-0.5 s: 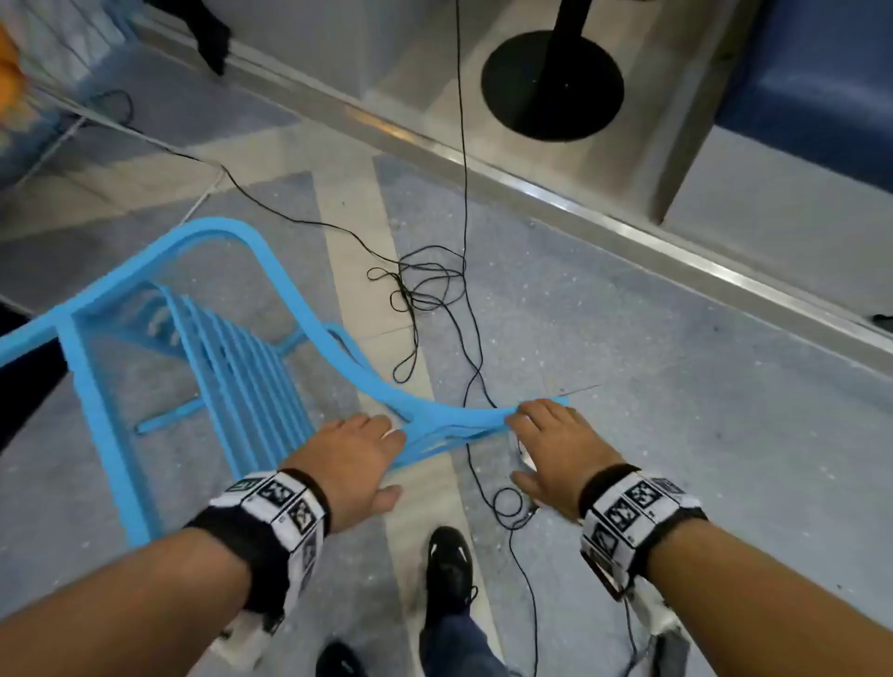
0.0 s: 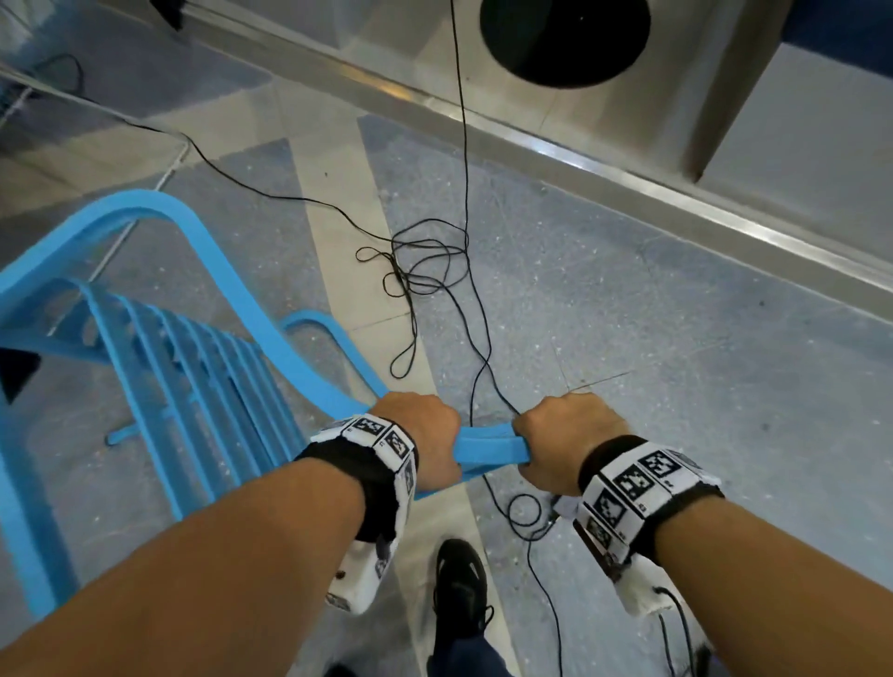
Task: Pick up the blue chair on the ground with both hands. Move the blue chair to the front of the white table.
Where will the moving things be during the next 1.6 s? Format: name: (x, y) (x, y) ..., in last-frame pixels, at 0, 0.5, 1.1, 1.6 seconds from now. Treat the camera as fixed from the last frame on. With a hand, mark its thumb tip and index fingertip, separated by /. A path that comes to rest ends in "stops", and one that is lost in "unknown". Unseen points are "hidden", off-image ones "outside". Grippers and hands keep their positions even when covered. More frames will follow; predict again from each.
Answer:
blue slatted plastic chair: (216, 391) (130, 421) hidden hidden
left hand: (452, 464)/(437, 444) (430, 499)/(412, 483) unknown
right hand: (524, 453)/(525, 442) (511, 480)/(511, 464) unknown

